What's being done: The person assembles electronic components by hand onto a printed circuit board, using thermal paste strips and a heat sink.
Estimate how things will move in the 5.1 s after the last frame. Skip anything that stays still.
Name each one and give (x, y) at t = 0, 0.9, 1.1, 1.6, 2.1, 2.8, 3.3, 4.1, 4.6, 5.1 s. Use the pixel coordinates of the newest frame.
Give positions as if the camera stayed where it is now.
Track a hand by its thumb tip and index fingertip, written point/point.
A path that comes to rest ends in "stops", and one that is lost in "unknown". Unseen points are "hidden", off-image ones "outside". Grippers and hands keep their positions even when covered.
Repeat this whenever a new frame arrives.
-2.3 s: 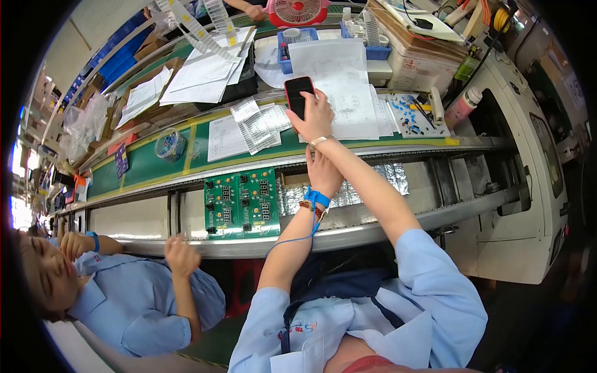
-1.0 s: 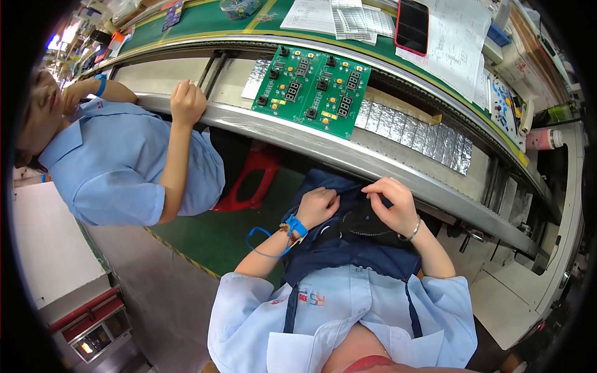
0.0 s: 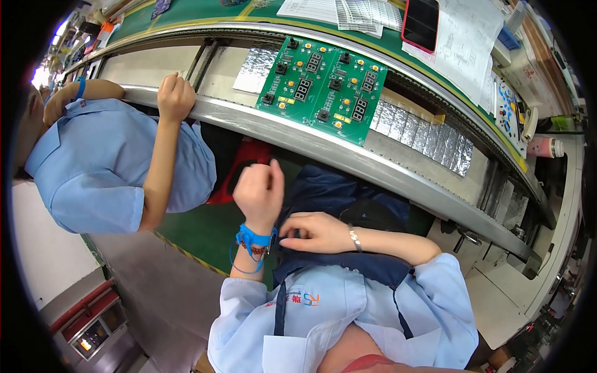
left hand: (275, 162)/(271, 178) (230, 144)/(234, 153) (227, 144)/(231, 151) (221, 149)/(227, 158) (279, 172)/(270, 182) (164, 195)/(180, 203) (268, 164)/(269, 180) (253, 153)/(255, 169) (186, 141)/(198, 155) (236, 88)/(242, 92)
right hand: (286, 246)/(289, 238) (256, 226)/(250, 234) (254, 234)/(250, 246) (247, 240)/(248, 251) (228, 259)/(221, 255) (481, 277)/(476, 266) (426, 226)/(418, 229) (416, 237)/(413, 239) (331, 262)/(325, 250) (349, 219)/(345, 204)

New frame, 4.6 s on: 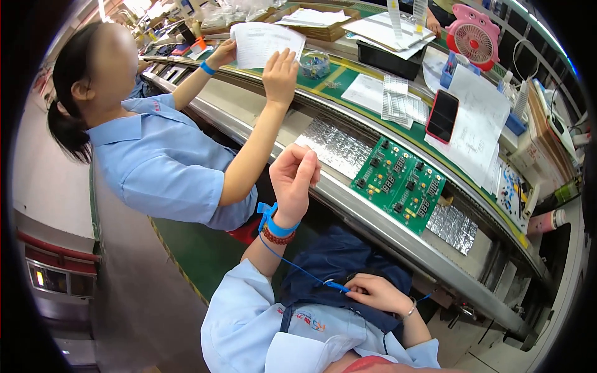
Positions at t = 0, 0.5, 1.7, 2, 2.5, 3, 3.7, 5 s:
silver label sheet: hidden hidden hidden hidden hidden hidden (388, 92) (401, 88)
silver label sheets: (396, 88) (396, 88) (396, 88) (396, 88) (396, 88) (396, 88) (385, 82) (380, 75)
left hand: (311, 155)/(313, 167) (333, 144)/(334, 148) (377, 103)/(377, 101) (373, 102)/(373, 97) (376, 105)/(374, 101) (387, 111)/(387, 105) (384, 106)/(380, 101) (383, 90)/(381, 87)
right hand: (349, 297)/(346, 288) (375, 261)/(375, 248) (476, 202)/(474, 195) (472, 211)/(471, 205) (469, 215)/(468, 211) (479, 210)/(477, 206) (429, 125)/(425, 119) (407, 94)/(405, 92)

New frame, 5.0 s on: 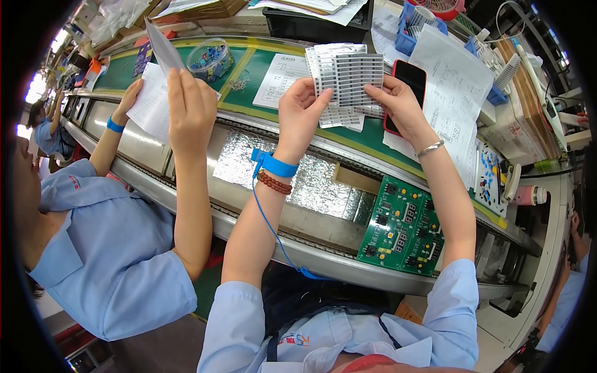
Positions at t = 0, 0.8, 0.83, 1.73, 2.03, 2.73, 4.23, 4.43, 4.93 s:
silver label sheet: (358, 79) (367, 80) (367, 80) (332, 65) (317, 60) (281, 52) (294, 53) (315, 58) (332, 71)
silver label sheets: (325, 67) (324, 63) (324, 63) (292, 50) (276, 50) (241, 51) (252, 50) (273, 49) (287, 55)
silver label sheet: hidden hidden hidden hidden (365, 84) (337, 87) (373, 75) (366, 74) (354, 96)
left hand: (331, 90)/(327, 84) (328, 86)/(326, 82) (328, 86)/(326, 83) (308, 77)/(305, 73) unknown

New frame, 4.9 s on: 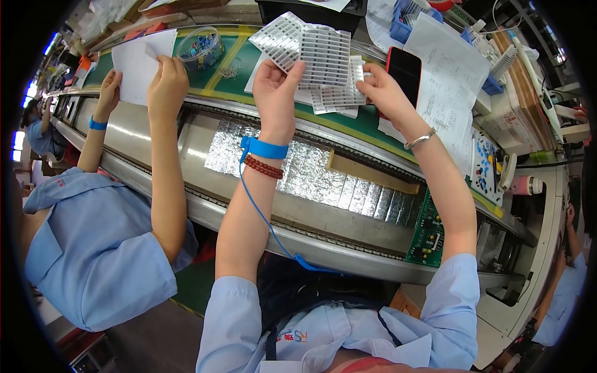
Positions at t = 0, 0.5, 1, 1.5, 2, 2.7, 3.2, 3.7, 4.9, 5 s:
green circuit board: (430, 230) (430, 230) (451, 231) (445, 230) (411, 218) (385, 208) (399, 215) stops
silver label sheet: (325, 56) (373, 73) (486, 218) (468, 240) (434, 240) (408, 228) (417, 226) (451, 187) (307, 41) (324, 47)
silver label sheets: (278, 40) (323, 45) (361, 71) (369, 85) (390, 101) (390, 102) (387, 101) (325, 37) (293, 42) (307, 49)
silver label sheet: (347, 82) hidden hidden hidden hidden hidden hidden (360, 84) stops
left hand: (301, 63)/(292, 56) (332, 74)/(325, 65) (359, 92)/(353, 86) (372, 108)/(367, 99) (386, 125)/(382, 115) (387, 127)/(385, 114) (383, 127)/(380, 115) (324, 74)/(318, 64) (283, 56)/(287, 61) (295, 58)/(299, 64)
right hand: (355, 83)/(355, 71) (386, 89)/(385, 84) (492, 224)/(489, 212) (476, 245)/(471, 237) (447, 239)/(440, 234) (425, 229)/(415, 227) (434, 229)/(425, 224) (463, 195)/(458, 191) (320, 37)/(310, 44) (334, 43)/(324, 44)

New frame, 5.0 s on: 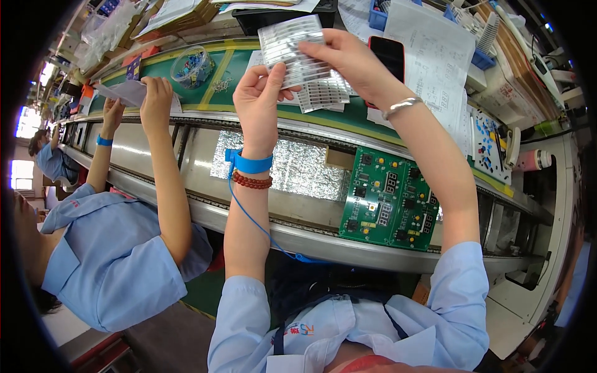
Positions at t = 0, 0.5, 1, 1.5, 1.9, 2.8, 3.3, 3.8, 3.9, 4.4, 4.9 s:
silver label sheet: (298, 48) (458, 175) (450, 180) (443, 184) (481, 187) (479, 210) (454, 199) (476, 208) (479, 210) (476, 214) (476, 220)
silver label sheets: (285, 53) (295, 65) (295, 65) (295, 65) (295, 65) (295, 65) (295, 65) (296, 60) (279, 57) (256, 64) (234, 65)
silver label sheet: (344, 79) (344, 79) (344, 79) (344, 79) (344, 79) (340, 99) (468, 164) (490, 198) (493, 202) (491, 204) (492, 214)
left hand: (273, 64)/(279, 68) (283, 87)/(272, 91) (276, 81)/(266, 79) (413, 174)/(422, 167) (368, 127)/(363, 109) (346, 131)/(337, 105) (423, 183)/(447, 171) (335, 93)/(326, 72) (313, 89)/(306, 71) (295, 89)/(291, 66) (284, 57)/(257, 47)
right hand: (306, 43)/(300, 46) (468, 171)/(459, 160) (460, 180)/(453, 169) (461, 192)/(452, 176) (490, 187)/(489, 176) (485, 209)/(487, 197) (485, 208)/(472, 188) (493, 201)/(490, 189) (495, 203)/(491, 192) (493, 208)/(490, 198) (494, 215)/(491, 203)

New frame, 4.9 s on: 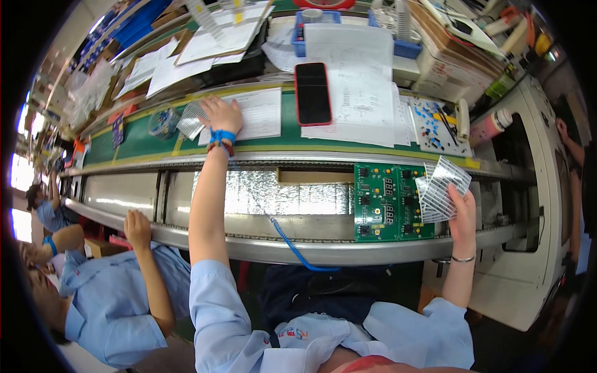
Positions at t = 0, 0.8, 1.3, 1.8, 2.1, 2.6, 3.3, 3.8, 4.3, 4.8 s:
green circuit board: (394, 201) (403, 201) (391, 199) (355, 202) (350, 201) (370, 202) stops
silver label sheet: (436, 196) (374, 144) (403, 115) (429, 118) (429, 118) (431, 114) (423, 114) (424, 120) stops
left hand: (233, 103)/(210, 98) (351, 146)/(345, 131) (387, 109)/(376, 96) (403, 113)/(400, 98) (402, 111)/(399, 95) (407, 108)/(401, 101) (392, 87)/(388, 89) (404, 100)/(395, 93) (397, 98)/(388, 84) (372, 64)/(369, 59)
right hand: (452, 185)/(447, 175) (442, 194)/(449, 175) (440, 207)/(434, 214) (397, 220)/(396, 219) (389, 221)/(390, 220) (487, 248)/(483, 243) (436, 237)/(433, 235) (434, 245)/(433, 243) (437, 242)/(437, 239) (445, 249)/(448, 247)

